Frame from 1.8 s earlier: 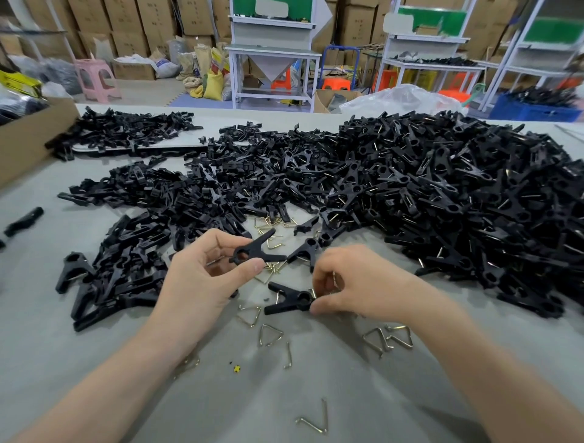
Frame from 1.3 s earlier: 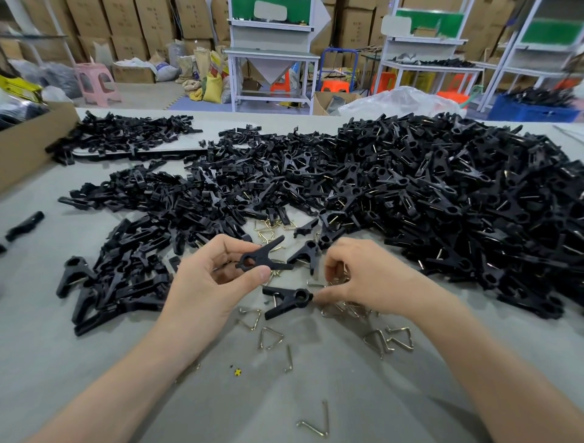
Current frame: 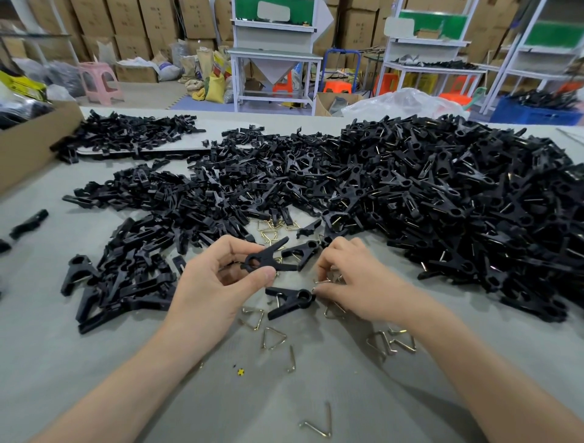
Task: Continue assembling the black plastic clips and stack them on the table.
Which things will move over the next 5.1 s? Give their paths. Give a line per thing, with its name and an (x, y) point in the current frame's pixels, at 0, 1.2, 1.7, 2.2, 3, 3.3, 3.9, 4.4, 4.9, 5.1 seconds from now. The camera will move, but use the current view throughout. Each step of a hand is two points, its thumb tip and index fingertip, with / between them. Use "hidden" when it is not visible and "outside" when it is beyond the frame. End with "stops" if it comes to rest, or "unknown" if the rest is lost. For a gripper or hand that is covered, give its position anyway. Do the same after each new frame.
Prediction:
black plastic clip: (268, 258) (287, 273) (282, 266) (285, 270) (284, 269) (295, 253) (321, 235) (449, 178) hidden hidden
black plastic clip half: hidden hidden hidden hidden hidden hidden (244, 261) (237, 273) (245, 257) (249, 248)
bent metal wire spring: (319, 284) hidden (300, 271) (299, 269) (294, 272) hidden hidden hidden hidden hidden
left hand: (276, 274)/(268, 251) (292, 294)/(286, 271) (288, 291)/(284, 261) (290, 290)/(289, 264) (290, 295)/(288, 258) (283, 293)/(275, 234) (249, 279)/(246, 245) (244, 281)/(248, 272) (265, 268)/(260, 251) (293, 270)/(270, 250)
right hand: (304, 286)/(315, 279) (293, 276)/(317, 260) (286, 261)/(284, 256) (311, 253)/(259, 271) (304, 264)/(258, 273) (297, 253)/(271, 251) (327, 229)/(307, 225) (426, 186)/(484, 144) (252, 296)/(245, 249) (265, 280)/(265, 264)

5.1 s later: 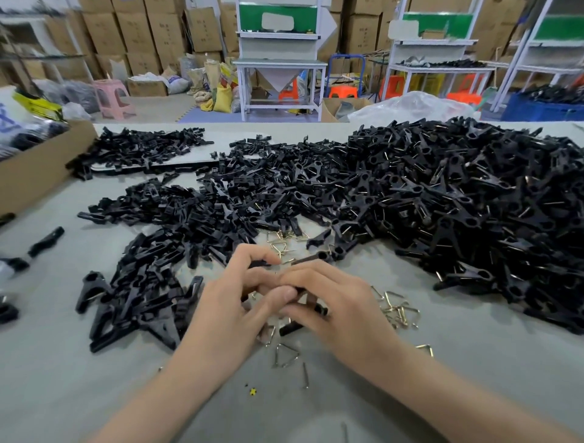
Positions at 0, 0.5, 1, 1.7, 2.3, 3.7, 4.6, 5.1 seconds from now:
black plastic clip half: (259, 265) (254, 273) (279, 288) (283, 288) (283, 282) (279, 288) (281, 282) (290, 293)
black plastic clip half: (300, 292) (313, 279) (295, 273) (301, 282) (302, 260) (300, 265) (275, 267) (285, 277)
bent metal wire spring: hidden hidden hidden hidden hidden hidden (327, 284) (309, 265)
left hand: (303, 286)/(280, 266) (248, 259)/(271, 267) (285, 292)/(284, 279) (296, 301)/(301, 280) (283, 285)/(289, 269) (290, 298)/(290, 272) (287, 293)/(269, 277) (295, 304)/(280, 286)
right hand: (275, 296)/(275, 279) (296, 284)/(288, 278) (292, 288)/(303, 260) (302, 275)/(297, 270) (299, 273)/(298, 256) (309, 267)/(307, 258) (327, 285)/(323, 281) (310, 266)/(313, 269)

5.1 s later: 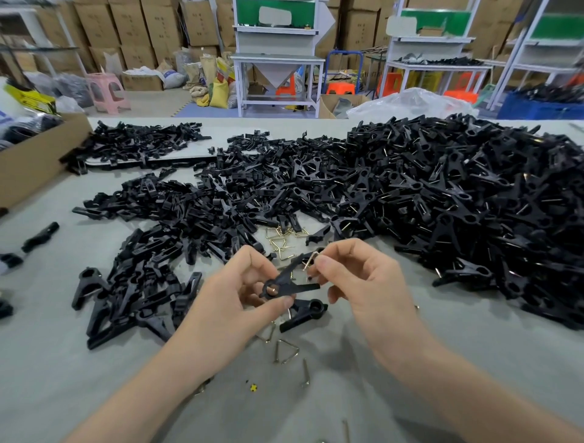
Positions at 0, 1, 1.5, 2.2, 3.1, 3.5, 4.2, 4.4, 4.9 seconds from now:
black plastic clip half: (291, 289) (292, 292) (291, 296) (294, 303) (294, 303) (301, 305) (292, 294) (327, 227) hidden
black plastic clip half: (286, 273) (289, 278) (290, 280) (292, 282) (294, 280) (300, 277) (292, 275) (325, 213) hidden
bent metal wire spring: (310, 261) (306, 278) hidden hidden hidden hidden hidden hidden hidden
left hand: (296, 300)/(281, 282) (301, 305)/(282, 280) (297, 306)/(298, 285) (293, 303)/(297, 283) (299, 304)/(299, 276) (306, 306)/(309, 254) (286, 298)/(290, 275) (263, 281)/(262, 234) (238, 289)/(256, 268)
right hand: (311, 261)/(314, 265) (302, 273)/(309, 278) (300, 284)/(308, 293) (287, 293)/(269, 281) (295, 293)/(265, 288) (290, 285)/(277, 281) (297, 309)/(307, 266) (329, 241)/(337, 208) (286, 292)/(277, 256)

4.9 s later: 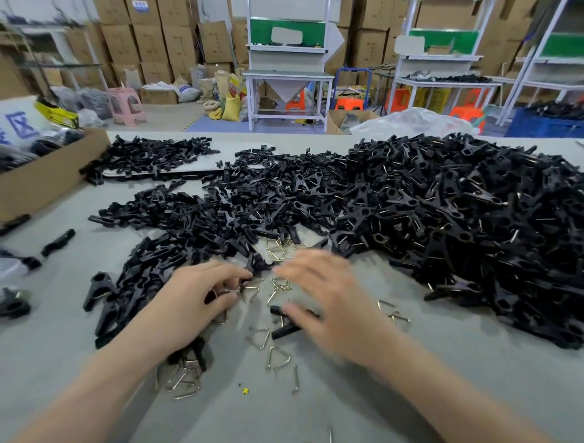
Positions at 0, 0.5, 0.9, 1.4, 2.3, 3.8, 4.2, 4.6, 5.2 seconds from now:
black plastic clip half: hidden (228, 291) (247, 298) (268, 298) (273, 286) stops
black plastic clip half: hidden (246, 311) (283, 277) (274, 304) (279, 275) (287, 275) stops
left hand: (236, 296)/(255, 276) (240, 262)/(256, 242) (253, 270)/(268, 256) (260, 289)/(277, 278) (279, 296)/(287, 269) (273, 290)/(283, 267) (278, 296)/(286, 272) (280, 296)/(286, 266) (280, 299)/(287, 267)
right hand: (280, 300)/(274, 266) (240, 327)/(249, 297) (280, 298)/(292, 289) (255, 331)/(289, 321) (292, 291)/(292, 280) (295, 285)/(294, 282) (289, 290)/(290, 286) (289, 289)/(290, 287) (294, 286)/(292, 283)

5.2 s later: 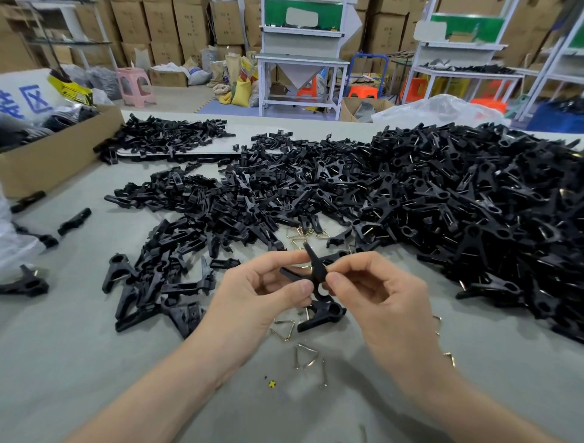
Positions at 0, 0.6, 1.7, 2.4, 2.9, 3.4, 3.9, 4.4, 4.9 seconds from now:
black plastic clip half: (302, 278) (301, 279) (290, 261) (317, 287) (320, 289) (324, 293) (326, 292) (322, 293) (320, 288)
black plastic clip half: (318, 268) (312, 267) (288, 237) (315, 272) (317, 273) (319, 277) (320, 278) (317, 278) (315, 273)
bent metal wire spring: hidden hidden (358, 286) (355, 259) (340, 279) (338, 280) (338, 277) (340, 283) (334, 281)
left hand: (314, 291)/(321, 258) (313, 299)/(326, 262) (292, 263)/(286, 219) (315, 296)/(317, 270) (316, 301)/(318, 278) (321, 307)/(319, 285) (325, 308)/(321, 286) (320, 308)/(317, 291) (317, 302)/(317, 277)
right hand: (325, 278)/(327, 275) (324, 275)/(319, 276) (349, 292)/(356, 280) (355, 256)/(357, 252) (335, 264)/(350, 262) (335, 264)/(353, 270) (335, 262)/(353, 270) (332, 264)/(342, 270) (329, 270)/(329, 275)

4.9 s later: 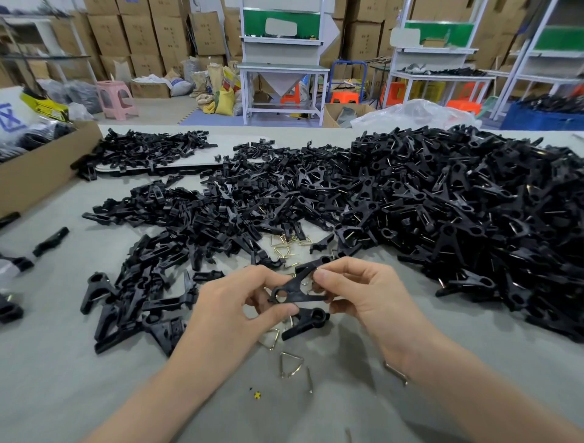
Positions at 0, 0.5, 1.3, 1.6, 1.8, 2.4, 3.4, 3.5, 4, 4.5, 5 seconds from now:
black plastic clip half: (300, 296) (301, 297) (300, 302) (299, 300) (298, 300) (296, 306) (299, 309) (298, 309) (309, 289) (321, 286) hidden
black plastic clip half: (295, 281) (295, 283) (297, 287) (296, 284) (294, 285) (295, 289) (301, 291) (300, 290) (316, 268) (325, 260) hidden
left hand: (298, 310)/(297, 285) (299, 311)/(295, 286) (302, 320)/(297, 298) (298, 310)/(299, 290) (296, 309)/(299, 285) (296, 311)/(301, 295) (290, 307)/(309, 278) (292, 305)/(308, 269) (253, 279)/(240, 244) (251, 282)/(253, 250) (246, 287)/(255, 269)
right hand: (309, 277)/(309, 282) (315, 276)/(312, 293) (307, 283)/(313, 301) (309, 284)/(307, 300) (307, 288)/(309, 303) (296, 305)/(305, 307) (300, 318)/(271, 293) (300, 313)/(270, 292) (302, 283)/(291, 270) (310, 277)/(305, 250) (361, 244)/(371, 196)

